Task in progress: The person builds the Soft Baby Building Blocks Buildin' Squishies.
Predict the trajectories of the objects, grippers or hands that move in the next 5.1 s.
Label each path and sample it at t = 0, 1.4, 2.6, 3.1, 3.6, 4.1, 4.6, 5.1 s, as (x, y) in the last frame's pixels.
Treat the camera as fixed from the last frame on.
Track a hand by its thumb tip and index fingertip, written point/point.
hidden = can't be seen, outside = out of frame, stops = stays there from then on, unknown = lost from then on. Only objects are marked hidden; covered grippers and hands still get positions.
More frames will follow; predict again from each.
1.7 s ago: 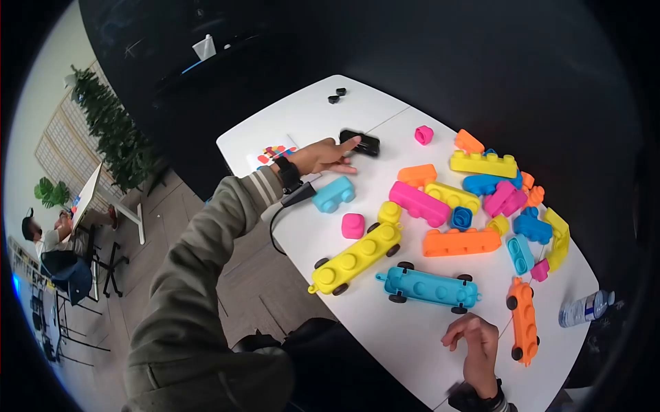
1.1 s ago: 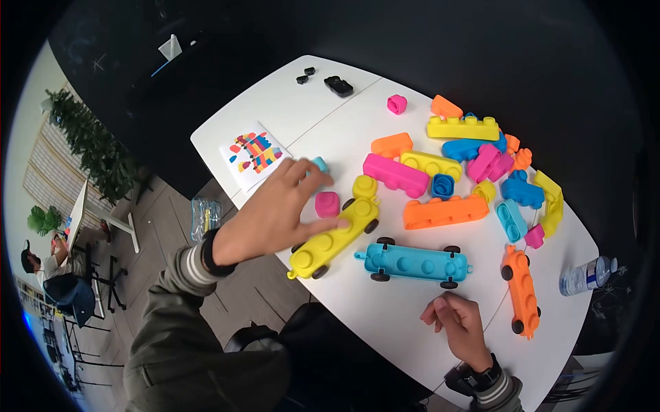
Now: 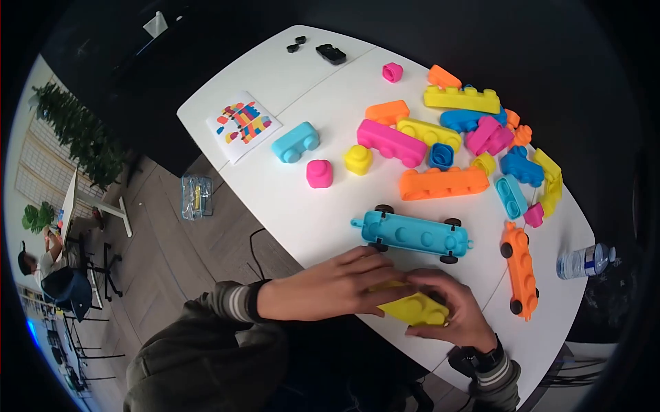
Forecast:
yellow wheeled base: (410, 307) (415, 277) (402, 280) (407, 280) (403, 265) (396, 275) (390, 285) (380, 286)
small pink block: (320, 173) (374, 261) (365, 261) (366, 263) (367, 256) (365, 254) (360, 253) (353, 247)
pink three-stud block: (392, 142) (392, 142) (396, 149) (429, 215) (404, 295) (418, 286) (413, 275) (405, 279)
small yellow block: (358, 159) (358, 159) (358, 159) (358, 159) (358, 159) (358, 159) (358, 159) (346, 173)
left hand: (373, 313)/(402, 286) (366, 276)/(388, 256) (375, 155)/(379, 140) (393, 230)/(417, 217) (376, 303)/(394, 324) (375, 289)/(394, 260) (368, 283)/(389, 222) (347, 194)/(354, 155)
right hand: (406, 339)/(412, 270) (419, 304)/(424, 257) (410, 308)/(416, 262) (408, 308)/(420, 262) (416, 325)/(430, 284) (429, 308)/(441, 282) (424, 304)/(432, 272) (422, 316)/(421, 275)

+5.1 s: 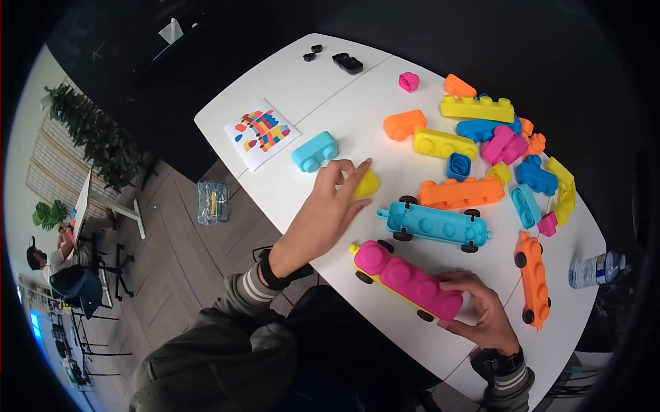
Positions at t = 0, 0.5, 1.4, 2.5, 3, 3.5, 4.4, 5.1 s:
small yellow block: (365, 183) (399, 248) (392, 274) hidden (401, 274) (399, 280) (402, 277) (404, 278)
light blue two-stud block: (315, 151) (315, 151) (315, 151) (433, 305) (432, 307) (439, 310) (443, 284) (449, 290)
left hand: (366, 204)/(374, 166) (384, 261)/(398, 214) (355, 228)/(357, 169) (401, 334)/(427, 286) (403, 314)/(433, 261) (398, 294)/(443, 300) (407, 288)/(440, 284) (411, 285)/(447, 282)
right hand: (437, 325)/(437, 284) (438, 325)/(435, 283) (433, 326)/(431, 285) (439, 324)/(458, 285) (430, 335)/(447, 288) (436, 336)/(448, 289) (451, 315)/(444, 265) (530, 139)/(537, 123)

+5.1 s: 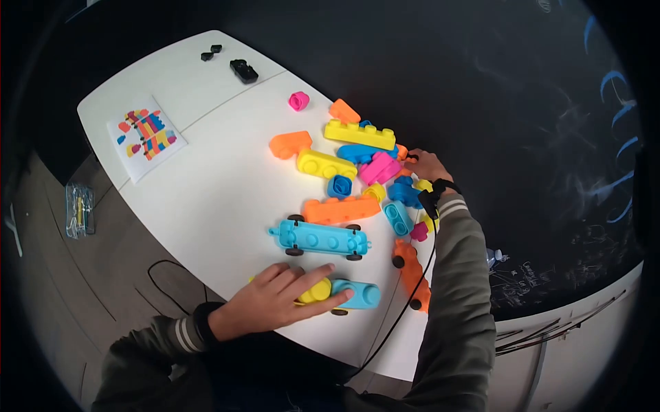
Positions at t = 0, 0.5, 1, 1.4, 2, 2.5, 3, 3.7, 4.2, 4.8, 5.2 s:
yellow wheeled base: hidden hidden hidden hidden hidden hidden (330, 306) (332, 308) (331, 308) (312, 306) (242, 265)
pink three-stud block: hidden hidden hidden hidden hidden hidden hidden hidden hidden (296, 298) (246, 261)
small yellow block: (315, 290) (316, 291) (317, 289) (318, 293) (327, 296) (321, 289) (325, 289) (326, 288) (326, 289) (300, 283) (222, 232)
light blue two-stud block: (355, 295) (357, 294) (353, 293) (336, 297) (331, 299) (333, 297) (334, 299) (336, 301) (334, 302) (320, 303) (248, 259)
orange two-stud block: (407, 165) (410, 163) (420, 197) (369, 300) (364, 289) (369, 290) (371, 291) (361, 295) (357, 295) (343, 291) (264, 242)
light blue wheeled base: (322, 239) (322, 239) (322, 239) (322, 239) (322, 239) (322, 239) (322, 239) (322, 239) (322, 239) (322, 239) (330, 250)
left hand: (314, 295)/(350, 288) (316, 300)/(348, 290) (318, 301)/(339, 281) (317, 301)/(334, 274) (316, 303)/(328, 279) (314, 303)/(322, 285) (315, 301)/(324, 283) (316, 303)/(330, 283) (320, 306)/(325, 283) (302, 302)/(308, 264) (225, 255)/(227, 213)
right hand: (403, 162)/(412, 148) (399, 165)/(408, 153) (420, 211)/(407, 185) (375, 316)/(350, 293) (378, 316)/(344, 298) (387, 315)/(350, 305) (372, 311)/(367, 265) (350, 315)/(347, 276) (343, 313)/(339, 273) (353, 284)/(338, 257) (346, 269)/(347, 255)

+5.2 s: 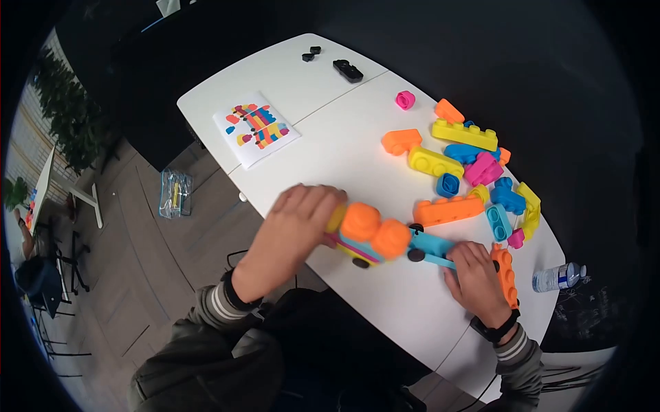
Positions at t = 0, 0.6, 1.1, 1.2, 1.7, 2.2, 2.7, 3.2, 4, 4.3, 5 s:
yellow wheeled base: (348, 252) (347, 219) (367, 220) (366, 219) (352, 221) stops
small pink block: hidden (295, 204) (328, 213) (327, 210) (317, 204) stops
pink three-stud block: (353, 248) (364, 229) (374, 212) (374, 211) (365, 215) stops
small yellow block: (335, 217) (327, 199) (348, 197) stops
light blue two-stud block: (358, 244) (370, 212) (386, 206) stops
orange two-stud block: (375, 230) (381, 195) (394, 185) stops
light blue wheeled base: (433, 247) (435, 278) (437, 271) (437, 271) (437, 271) (421, 277) (426, 282) (427, 284) (425, 283) (416, 278) (419, 275)
orange four-stud block: (449, 209) (449, 209) (447, 213) (444, 213) (453, 230) (433, 271) (436, 271) (441, 272) (440, 271) (442, 272) (433, 266)
small dark blue block: (448, 184) (448, 184) (448, 184) (448, 184) (448, 184) (448, 184) (448, 184) (444, 185) (445, 232) (423, 259) (412, 246)
left hand: (335, 240)/(343, 199) (355, 227)/(349, 176) (354, 214)/(348, 174) (354, 215)/(344, 171) (395, 286)/(410, 269) (396, 275)/(403, 239) (392, 267)/(398, 244) (390, 262)/(392, 246) (391, 264)/(393, 248) (390, 264)/(393, 249) (377, 250)/(385, 238)
right hand: (445, 267)/(449, 253) (439, 289)/(437, 258) (461, 236)/(464, 201) (462, 233)/(464, 199) (457, 242)/(468, 214) (435, 290)/(441, 251) (441, 284)/(443, 241) (444, 207)/(445, 170) (443, 251)/(439, 216) (426, 277)/(409, 256) (448, 195)/(456, 165)

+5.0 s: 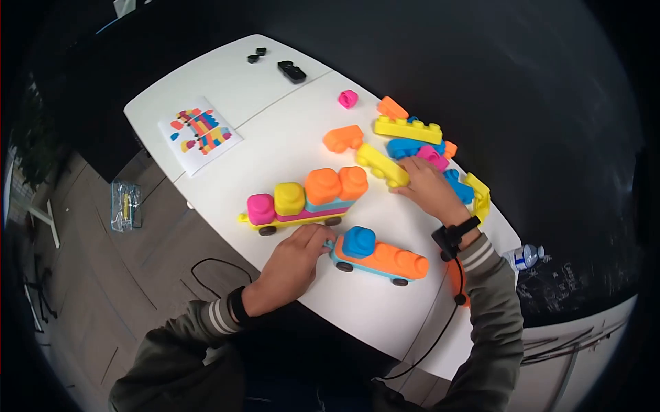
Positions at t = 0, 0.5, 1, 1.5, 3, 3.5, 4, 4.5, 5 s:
light blue wheeled base: (369, 270) (372, 271) (371, 272) (366, 274) (367, 276) (358, 272) (356, 269) (371, 282) (369, 278)
orange four-stud block: (384, 260) (385, 259) (376, 265) (370, 267) (368, 269) (347, 261) (346, 258) (346, 261) (372, 274)
small dark blue block: (359, 242) (363, 244) (361, 245) (355, 245) (363, 247) (354, 247) (350, 247) (347, 253) (352, 251)
yellow three-stud block: (382, 166) (422, 198) (407, 257) (397, 259) (405, 265) hidden hidden hidden (411, 276)
pink two-stud block: (430, 157) (430, 157) (430, 157) (430, 157) (418, 217) (387, 252) (377, 248) (370, 245) (381, 248)
right hand: (393, 189)/(400, 160) (443, 207)/(451, 167) (405, 269)/(389, 230) (386, 276)/(381, 231) (414, 230)/(421, 195) (373, 270)/(366, 228) (366, 265)/(359, 225) (358, 261)/(365, 240) (427, 165)/(436, 158)

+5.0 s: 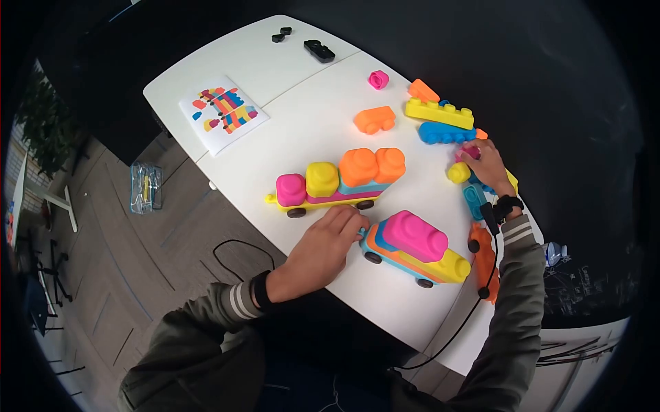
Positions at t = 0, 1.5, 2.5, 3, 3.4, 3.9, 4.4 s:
orange four-stud block: (402, 262) (405, 255) (402, 255) (398, 255) (401, 255) (401, 253) (389, 254)
yellow three-stud block: (441, 266) (424, 260) (426, 262) (422, 260) (424, 260) (413, 256) hidden
pink two-stud block: (415, 236) (413, 232) (412, 232) (413, 230) (413, 230) (393, 222) (387, 219)
pink two-stud block: (468, 153) (468, 248) (460, 253) (461, 252) (462, 252) hidden hidden
dark blue three-stud block: (447, 133) hidden (440, 135) (468, 129) (504, 178) (449, 234) (441, 222)
left hand: (358, 236)/(362, 223) (351, 234)/(366, 223) (349, 236)/(361, 222) (351, 236)/(359, 224) (357, 236)/(361, 223) (349, 232)/(362, 220) (339, 239)/(363, 218)
right hand: (458, 151)/(467, 145) (453, 268)/(457, 234) (442, 154)/(433, 124) (463, 126)/(472, 105) (489, 185)/(498, 133) (429, 263)/(424, 204) (412, 243)/(437, 220)

